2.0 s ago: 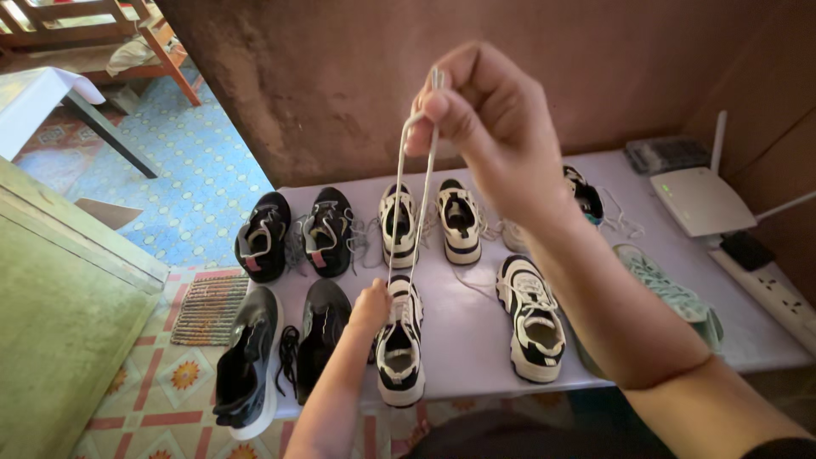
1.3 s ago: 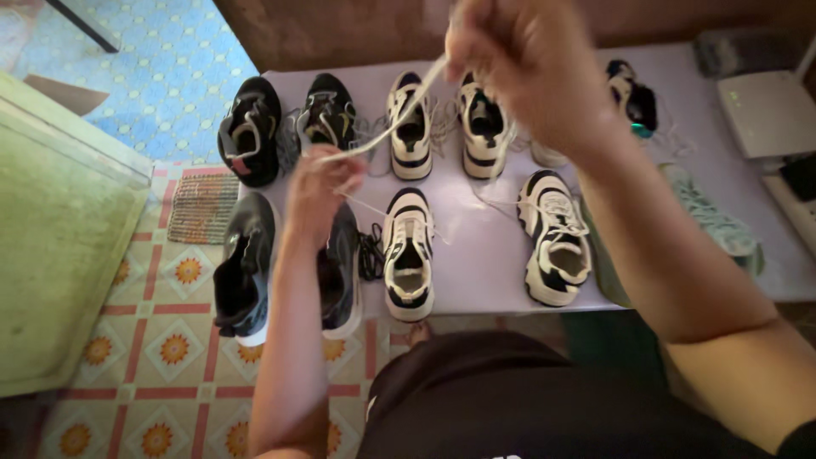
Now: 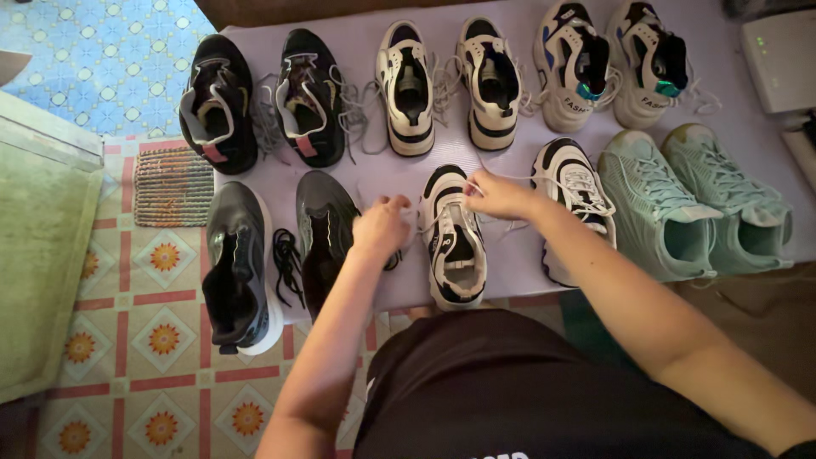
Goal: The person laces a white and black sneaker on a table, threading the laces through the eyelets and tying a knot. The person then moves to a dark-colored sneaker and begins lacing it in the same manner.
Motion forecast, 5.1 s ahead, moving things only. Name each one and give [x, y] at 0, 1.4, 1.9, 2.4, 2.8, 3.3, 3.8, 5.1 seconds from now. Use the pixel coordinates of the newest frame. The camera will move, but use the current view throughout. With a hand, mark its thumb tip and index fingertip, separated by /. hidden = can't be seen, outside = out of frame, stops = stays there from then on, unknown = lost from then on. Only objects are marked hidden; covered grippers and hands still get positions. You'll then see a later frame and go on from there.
white shoelace: [451, 214] [451, 223] [452, 224] [455, 222] [445, 221] [417, 216] [288, 251] [455, 222]
left hand: [403, 222]/[405, 201] [453, 237]/[427, 223] [455, 232]/[437, 219] [449, 220]/[441, 217] [431, 225]/[428, 228] [311, 204]/[352, 202] outside [440, 227]/[428, 220]
right hand: [466, 203]/[469, 191] [454, 215]/[449, 212] [455, 223]/[450, 216] [453, 226]/[452, 214] [458, 227]/[456, 214] [459, 225]/[455, 211] [463, 200]/[454, 203] [468, 198]/[460, 199]

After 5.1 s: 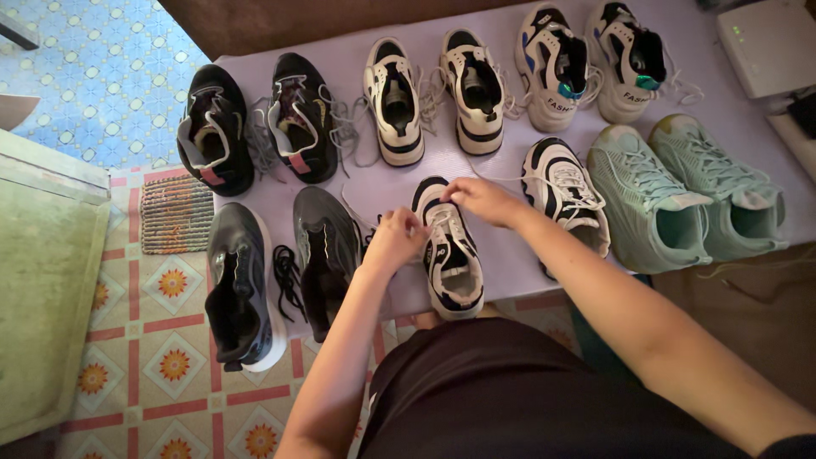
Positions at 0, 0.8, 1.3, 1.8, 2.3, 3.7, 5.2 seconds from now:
white and black sneaker: [447, 250] [436, 251] [451, 235] [450, 238] [450, 238] [459, 234] [459, 232]
white shoelace: [442, 223] [418, 233] [397, 178] [400, 213] [519, 165] [463, 210] [463, 205]
left hand: [428, 229]/[415, 223] [424, 248]/[408, 235] [305, 134]/[324, 135] [408, 175]/[399, 171] [442, 165]/[435, 163] [467, 218]/[450, 205] [466, 207]/[457, 207]
right hand: [453, 198]/[445, 199] [426, 223]/[405, 213] [458, 212]/[439, 192] [442, 125]/[414, 127] outside [472, 200]/[467, 198] [471, 207]/[467, 201]

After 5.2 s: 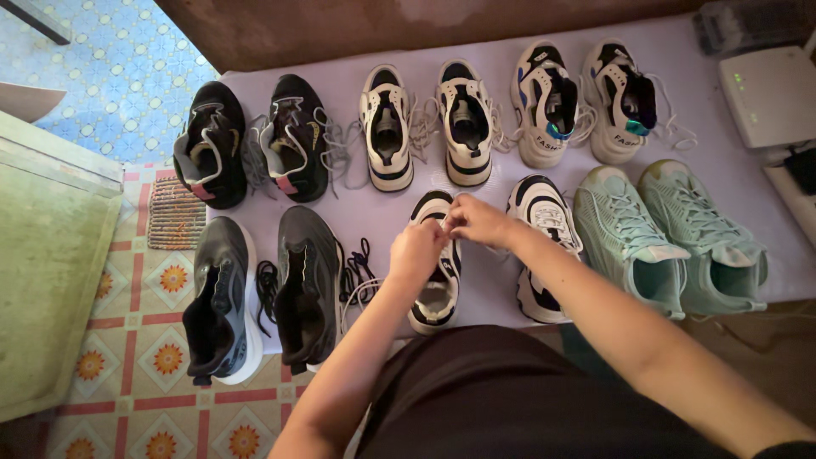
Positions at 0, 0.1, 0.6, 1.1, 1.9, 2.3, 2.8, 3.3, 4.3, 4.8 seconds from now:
white and black sneaker: [435, 264] [435, 264] [434, 264] [430, 263] [423, 263] [408, 274] [429, 263] stops
white shoelace: [444, 236] [446, 236] [452, 238] [412, 229] [307, 312] [412, 235] [447, 229] [428, 246] [423, 251] [419, 260]
left hand: [446, 239]/[437, 238] [448, 237]/[437, 238] [440, 231]/[437, 233] [365, 224]/[383, 222] [206, 317]/[224, 309] [397, 186]/[388, 176] [426, 280]/[411, 242] [421, 275]/[407, 251] [422, 277]/[410, 255] [414, 272]/[406, 250]
right hand: [452, 238]/[449, 232] [452, 237]/[449, 230] [452, 242]/[445, 224] [457, 225]/[439, 223] [448, 212]/[428, 205] [415, 175]/[405, 167] [474, 142]/[475, 130] [436, 247]/[433, 239] [434, 246]/[430, 246] [419, 253]/[416, 250]

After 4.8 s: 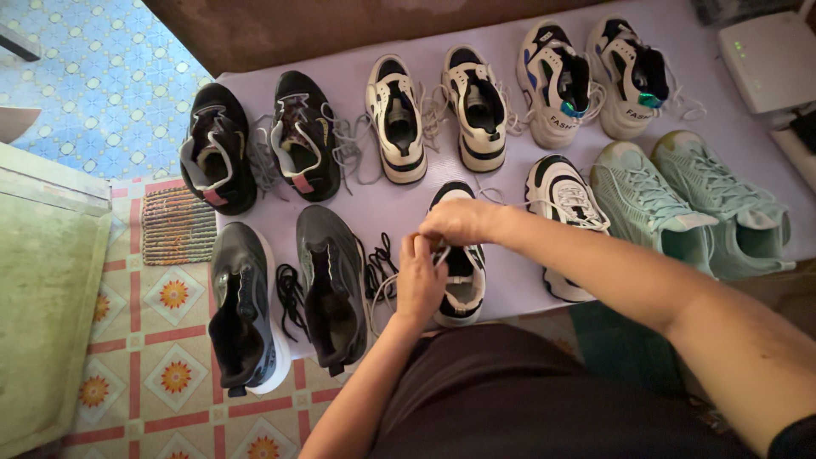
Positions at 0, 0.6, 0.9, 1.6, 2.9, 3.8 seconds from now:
white and black sneaker: [456, 255] [459, 256] [458, 256] [457, 260] [442, 251] [439, 248]
white shoelace: [441, 250] [441, 249] [440, 249] [403, 233] [431, 224] [434, 227]
left hand: [439, 261]/[430, 240] [439, 260]/[429, 247] [440, 259]/[429, 246] [426, 224]/[432, 216] [389, 205]/[398, 208] [24, 155]/[48, 152]
right hand: [440, 243]/[438, 240] [448, 242]/[440, 245] [444, 242]/[437, 239] [410, 190]/[407, 187] [453, 243]/[465, 238] [454, 238]/[460, 241]

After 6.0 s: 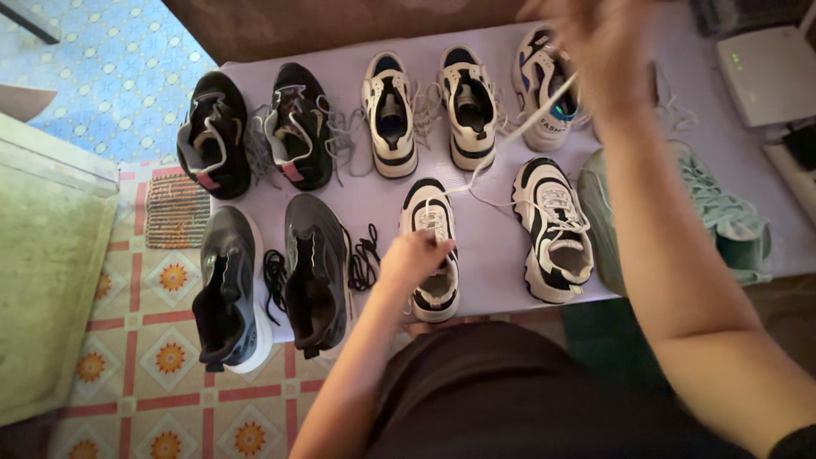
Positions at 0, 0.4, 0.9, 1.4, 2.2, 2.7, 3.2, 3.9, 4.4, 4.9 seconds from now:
white shoelace: [485, 163] [439, 222] [440, 222] [439, 222] [440, 226] [438, 223] [436, 222] [441, 232] [412, 213] [317, 226]
left hand: [448, 243]/[431, 244] [445, 240]/[435, 233] [444, 238]/[437, 234] [440, 235]/[440, 238] [445, 240]/[441, 238] [453, 242]/[440, 239] [442, 233]/[437, 232] [439, 231]/[435, 234] [341, 180]/[345, 186] outside
right hand: [559, 11]/[553, 12] [454, 223]/[452, 217] [456, 223]/[454, 219] [456, 229]/[452, 224] [453, 231]/[448, 223] [451, 234]/[449, 228] [453, 232]/[450, 227] [449, 253]/[439, 226] [447, 256]/[439, 210] [436, 256]/[434, 225]

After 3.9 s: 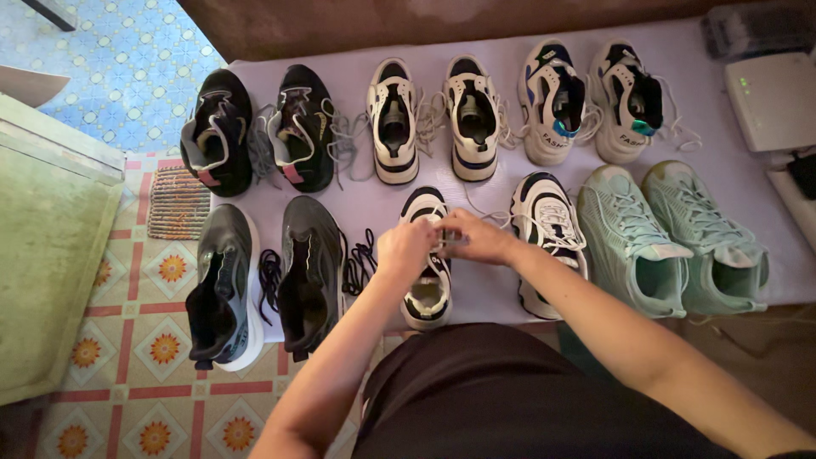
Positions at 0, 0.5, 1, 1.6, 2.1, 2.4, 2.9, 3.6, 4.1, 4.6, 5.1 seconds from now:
white shoelace: [433, 238] [401, 220] [292, 235] [484, 187] [415, 249] [418, 231] [419, 229] [418, 234] [417, 231] [418, 233] [411, 239]
left hand: [432, 238]/[428, 240] [332, 185]/[336, 191] outside [423, 260]/[434, 270] [411, 262]/[423, 257] [414, 257]/[432, 255] [429, 258]/[432, 253] [424, 257]/[432, 253] stops
right hand: [441, 259]/[432, 233] [438, 262]/[433, 217] [427, 262]/[427, 232] [601, 1]/[579, 31] [422, 256]/[422, 259] [440, 238]/[440, 243] [437, 237]/[438, 230] [435, 242]/[437, 236] [433, 238]/[434, 237] [438, 240]/[433, 235] [419, 239]/[419, 235]

